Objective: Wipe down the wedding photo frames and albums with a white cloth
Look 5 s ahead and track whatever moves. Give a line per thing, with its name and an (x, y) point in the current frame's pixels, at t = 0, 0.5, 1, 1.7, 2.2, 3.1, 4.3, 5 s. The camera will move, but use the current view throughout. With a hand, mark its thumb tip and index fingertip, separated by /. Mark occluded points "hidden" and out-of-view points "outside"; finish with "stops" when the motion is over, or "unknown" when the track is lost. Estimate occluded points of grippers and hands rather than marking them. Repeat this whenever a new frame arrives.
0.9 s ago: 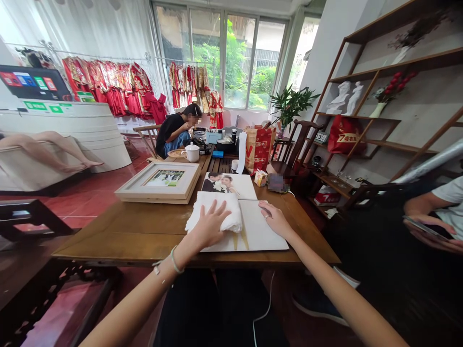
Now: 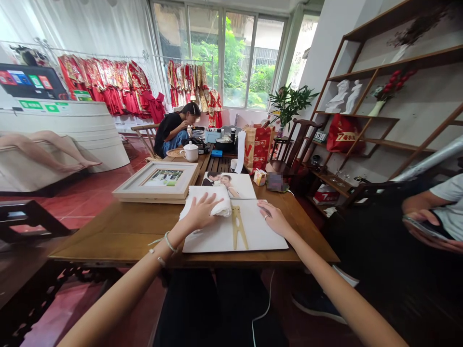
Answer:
folded white cloth: (207, 202) (196, 251) (206, 205) (208, 242) (225, 204) (245, 222) (258, 245) (243, 206)
left hand: (213, 216)/(223, 200) (195, 281)/(221, 244) (214, 217)/(222, 201) (206, 275)/(231, 237) (239, 211)/(242, 204) (258, 245)/(261, 220) (271, 276)/(282, 251) (255, 223)/(258, 206)

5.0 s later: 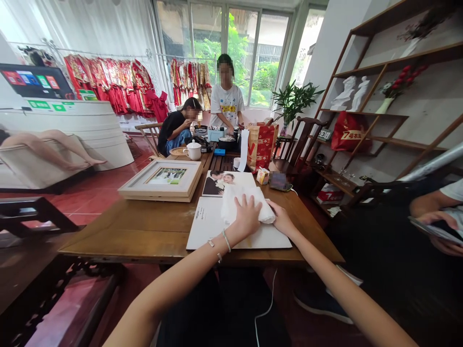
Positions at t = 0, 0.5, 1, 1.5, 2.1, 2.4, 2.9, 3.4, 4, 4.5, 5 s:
folded white cloth: (247, 204) (249, 232) (241, 202) (239, 245) (233, 204) (223, 216) (222, 223) (211, 201) (200, 238) (206, 204) (203, 245)
left hand: (259, 221)/(262, 204) (266, 262)/(268, 232) (253, 218)/(258, 203) (247, 281)/(262, 246) (244, 216)/(248, 201) (228, 239)/(238, 212) (227, 248)/(238, 218) (217, 215)/(228, 198) (203, 264)/(223, 233) (214, 217)/(221, 199) (201, 278)/(225, 238)

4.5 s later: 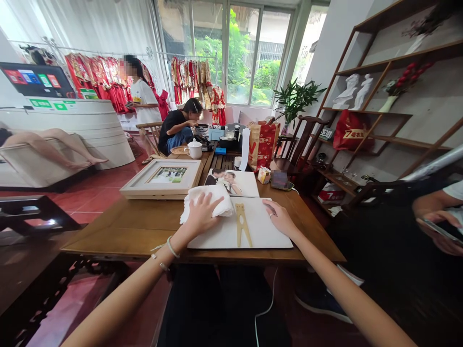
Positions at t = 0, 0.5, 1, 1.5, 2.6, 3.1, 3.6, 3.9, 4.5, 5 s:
folded white cloth: (207, 203) (204, 244) (216, 203) (215, 227) (213, 222) (224, 204) (242, 210) (253, 244) (252, 205) (271, 252)
left hand: (215, 215)/(222, 198) (202, 277)/(226, 237) (224, 220)/(233, 200) (219, 255)/(235, 222) (217, 244)/(233, 216) (236, 214)/(239, 200) (254, 230)/(258, 210) (266, 278)/(275, 241) (266, 223)/(268, 205) (293, 292)/(292, 249)

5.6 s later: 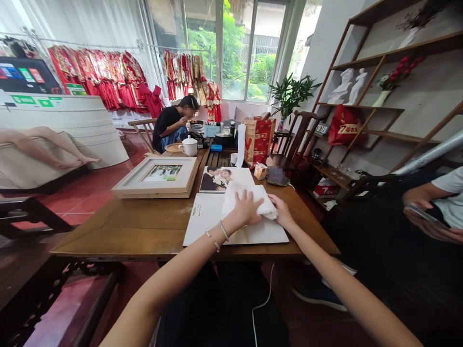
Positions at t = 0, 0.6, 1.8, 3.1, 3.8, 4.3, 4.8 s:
folded white cloth: (247, 200) (252, 236) (237, 204) (218, 209) (211, 242) (211, 198) (205, 228)
left hand: (260, 218)/(263, 200) (269, 270)/(271, 233) (251, 219)/(253, 203) (226, 228)/(234, 205) (215, 273)/(232, 232) (221, 210)/(227, 196) (209, 251)/(229, 224)

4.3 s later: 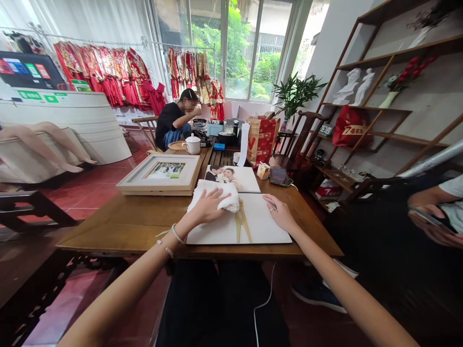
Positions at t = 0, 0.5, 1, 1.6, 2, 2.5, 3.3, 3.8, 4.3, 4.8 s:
folded white cloth: (215, 197) (209, 226) (211, 200) (206, 219) (206, 224) (226, 199) (243, 231) (247, 200) (261, 232) (259, 203)
left hand: (224, 208)/(231, 195) (212, 249)/(232, 223) (221, 210)/(226, 196) (212, 240)/(226, 214) (215, 246)/(226, 219) (241, 205)/(243, 193) (261, 263)/(265, 227) (262, 217)/(262, 200) (283, 262)/(279, 228) (274, 220)/(275, 201)
right hand: (268, 205)/(262, 195) (268, 205)/(262, 195) (268, 205)/(262, 195) (268, 205)/(262, 195) (268, 205)/(262, 195) (268, 204)/(262, 195) (268, 205)/(262, 195) (267, 205)/(263, 195) (270, 198)/(266, 194) (279, 194)/(275, 190)

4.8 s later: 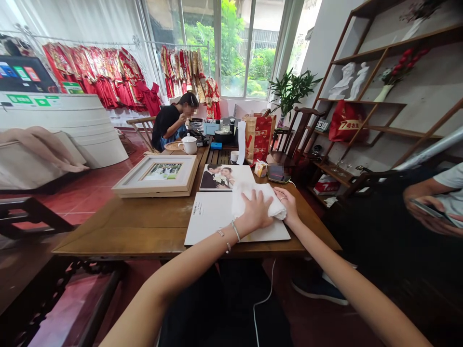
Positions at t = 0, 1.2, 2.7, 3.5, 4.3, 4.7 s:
folded white cloth: (257, 201) (252, 209) (209, 230) (209, 227) (214, 207) (210, 227)
left hand: (272, 218)/(272, 198) (269, 230)/(266, 206) (221, 258)/(231, 226) (232, 246)/(232, 220) (225, 206)/(226, 193) (224, 229)/(227, 210)
right hand: (276, 192)/(272, 188) (268, 200)/(265, 193) (268, 203)/(261, 193) stops

